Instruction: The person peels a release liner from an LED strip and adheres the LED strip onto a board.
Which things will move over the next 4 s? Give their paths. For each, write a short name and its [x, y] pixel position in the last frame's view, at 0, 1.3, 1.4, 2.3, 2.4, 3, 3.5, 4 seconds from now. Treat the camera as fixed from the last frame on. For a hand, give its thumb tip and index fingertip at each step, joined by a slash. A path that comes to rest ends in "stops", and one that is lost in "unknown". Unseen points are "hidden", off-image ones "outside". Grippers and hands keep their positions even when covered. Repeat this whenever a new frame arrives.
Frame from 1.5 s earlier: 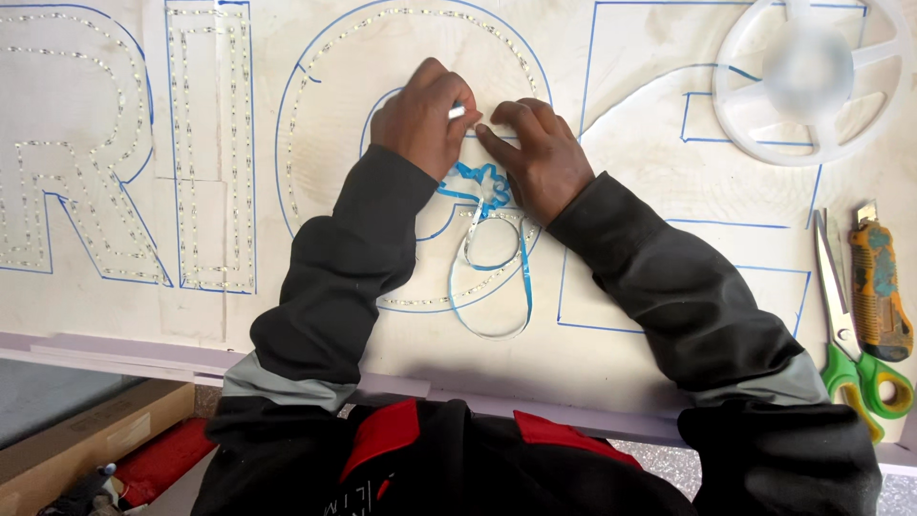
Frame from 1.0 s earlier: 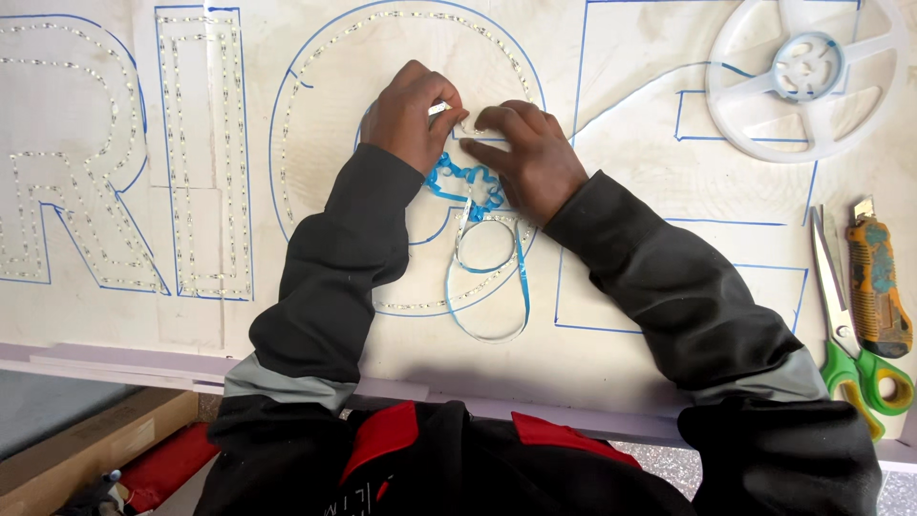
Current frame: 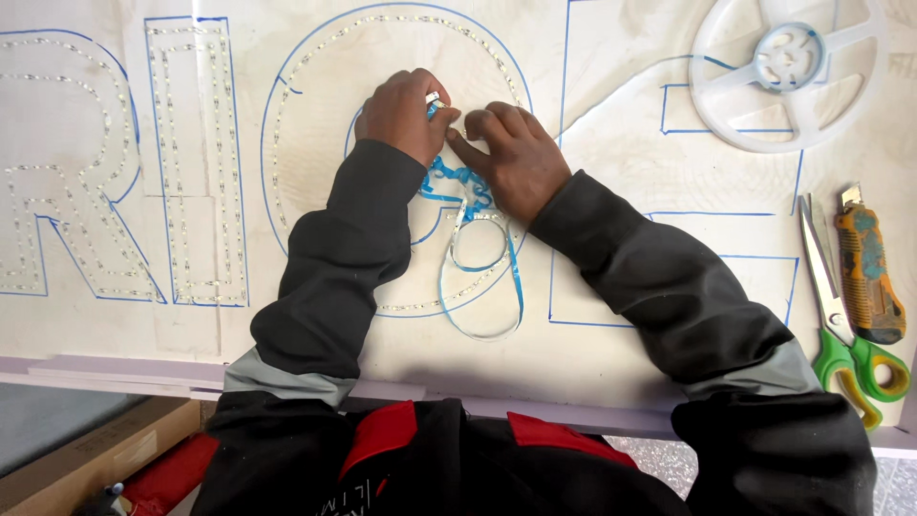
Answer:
white LED strip: [444, 115] [425, 87] [424, 85] [399, 74] [389, 81] [343, 91] [405, 83] [396, 90]
curly blue release liner: [458, 185] [458, 185] [458, 185] [458, 185] [458, 185] [310, 170] [370, 169] [370, 169]
left hand: [454, 110]/[439, 104] [434, 81]/[415, 78] [434, 80]/[417, 77] [386, 71]/[383, 67] [366, 82]/[363, 72] [320, 124]/[297, 104] [409, 76]/[407, 69] [401, 85]/[398, 89]
right hand: [474, 148]/[452, 133] [454, 155]/[441, 133] [453, 158]/[440, 133] [431, 140]/[410, 97] [422, 143]/[410, 96] [387, 142]/[402, 90] [397, 142]/[405, 94] [411, 137]/[413, 91]

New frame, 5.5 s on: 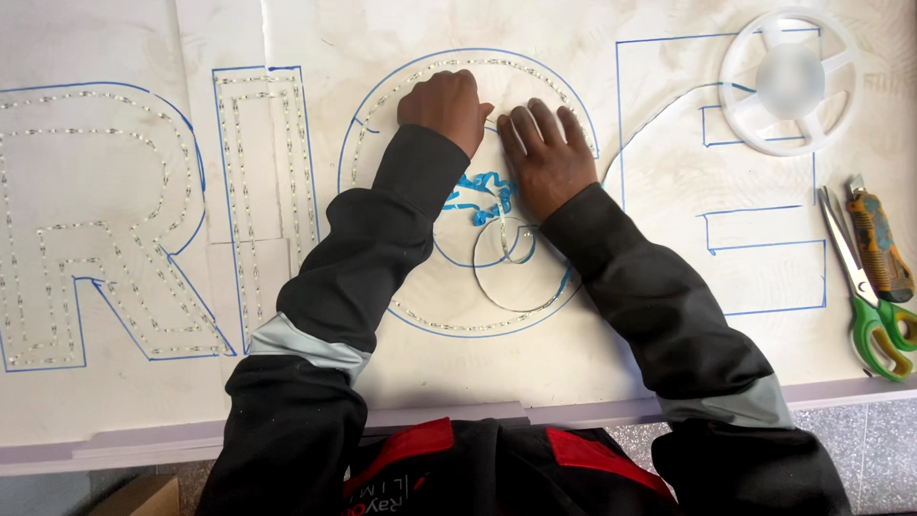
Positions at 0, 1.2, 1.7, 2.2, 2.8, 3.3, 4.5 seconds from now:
white LED strip: [490, 125] [418, 112] [414, 134] [408, 152] [387, 163] [367, 169] [389, 247]
curly blue release liner: [479, 196] [479, 196] [479, 196] [479, 196] [479, 196] [479, 196] [353, 305]
left hand: [489, 106]/[462, 105] [385, 102]/[369, 116] [371, 145]/[372, 153] [360, 181]/[364, 197] [343, 192]/[347, 205] [315, 187]/[317, 197] [364, 330]/[382, 344]
right hand: [512, 143]/[504, 118] [462, 169]/[476, 119] [453, 161]/[469, 109] [464, 156]/[466, 115] [427, 179]/[437, 122] [399, 201]/[415, 140] [408, 221]/[416, 170]

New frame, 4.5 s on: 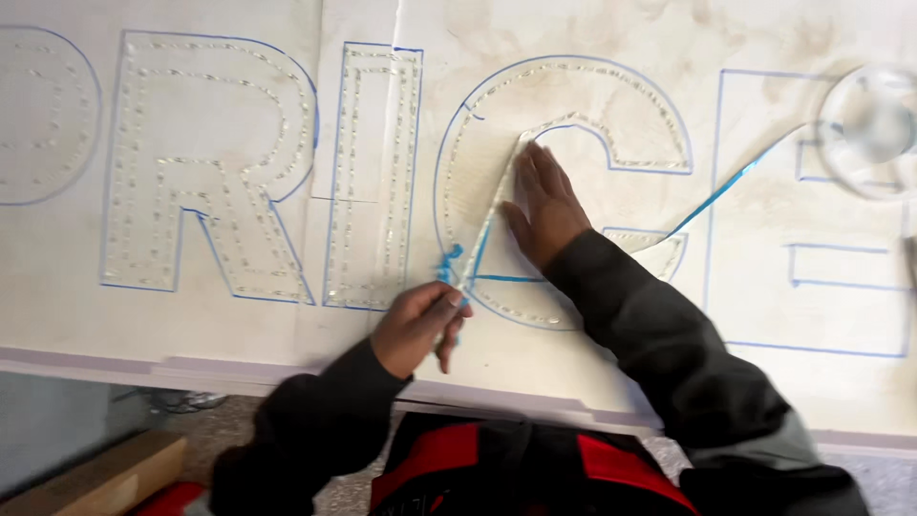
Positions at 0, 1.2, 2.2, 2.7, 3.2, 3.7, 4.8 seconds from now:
white LED strip: [487, 222] [528, 171] [515, 170] [518, 182] [513, 187] [511, 210] [519, 269]
curly blue release liner: [453, 267] [484, 257] [484, 257] [484, 257] [484, 257] [484, 257] [523, 341]
left hand: [456, 294]/[468, 311] [492, 130]/[534, 140] [527, 138]/[527, 136] [495, 131]/[526, 135] [492, 143]/[524, 142] [479, 175]/[518, 179] [458, 207]/[514, 217]
right hand: [504, 203]/[520, 156] [525, 188]/[521, 195] [506, 196]/[510, 205] [514, 202]/[500, 213] [505, 214]/[497, 226] [512, 239]/[497, 256] [533, 327]/[538, 354]

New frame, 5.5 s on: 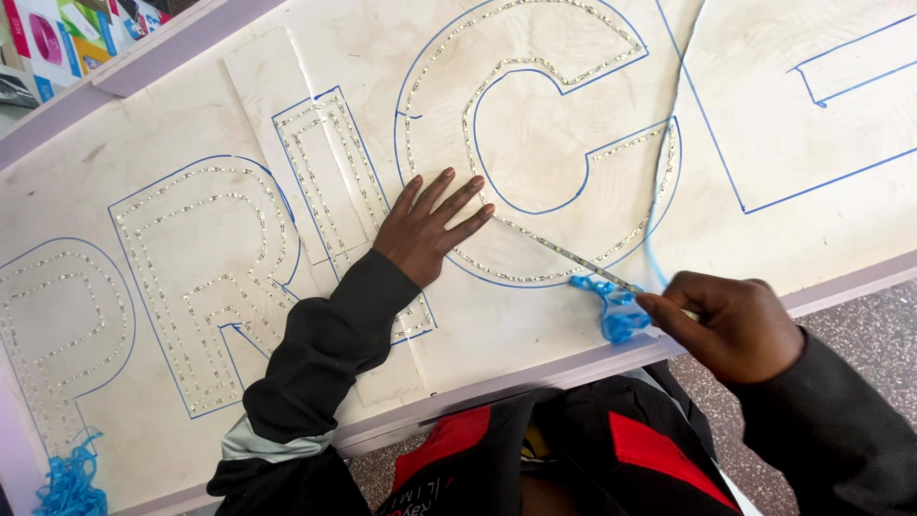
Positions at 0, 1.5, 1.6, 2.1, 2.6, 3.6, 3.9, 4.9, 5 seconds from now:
white LED strip: [559, 251] [499, 213] [503, 215] [505, 218] [508, 219] [512, 218] [528, 229] [546, 223] [547, 223]
curly blue release liner: [616, 308] hidden hidden hidden hidden hidden hidden [643, 306] [643, 306]
left hand: [427, 226]/[492, 208] [441, 231]/[484, 196] [440, 232]/[483, 198] [442, 234]/[486, 196] [446, 234]/[490, 199] [453, 240]/[498, 202] [466, 248]/[514, 218] [466, 263]/[514, 220] [470, 263]/[515, 220]
right hand: [643, 308]/[664, 332] [512, 230]/[506, 235] [518, 235]/[515, 238] [526, 231]/[530, 241] [524, 230]/[529, 242] [529, 224]/[544, 244] [545, 226]/[559, 242] [583, 218]/[593, 225] [582, 219]/[593, 226]

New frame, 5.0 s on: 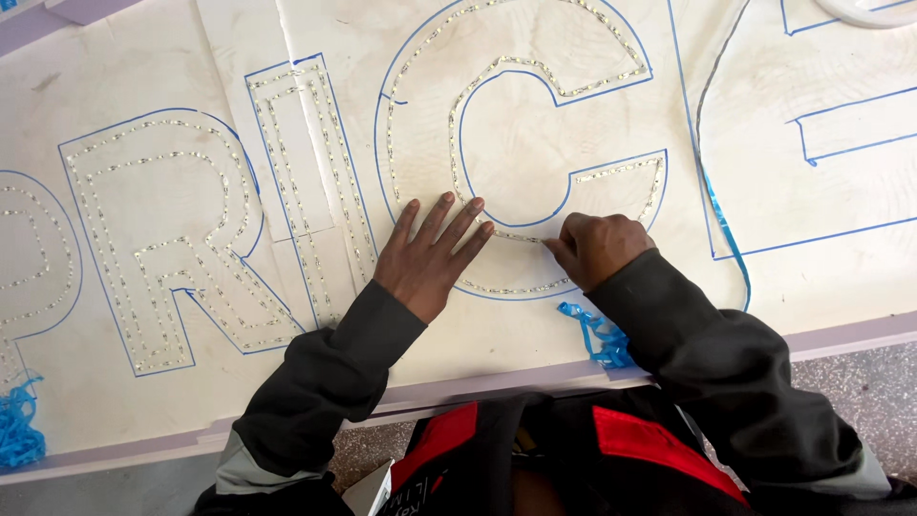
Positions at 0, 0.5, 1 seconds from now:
right hand: [557, 241]/[567, 249] [540, 261]/[548, 270] [538, 267]/[541, 277]

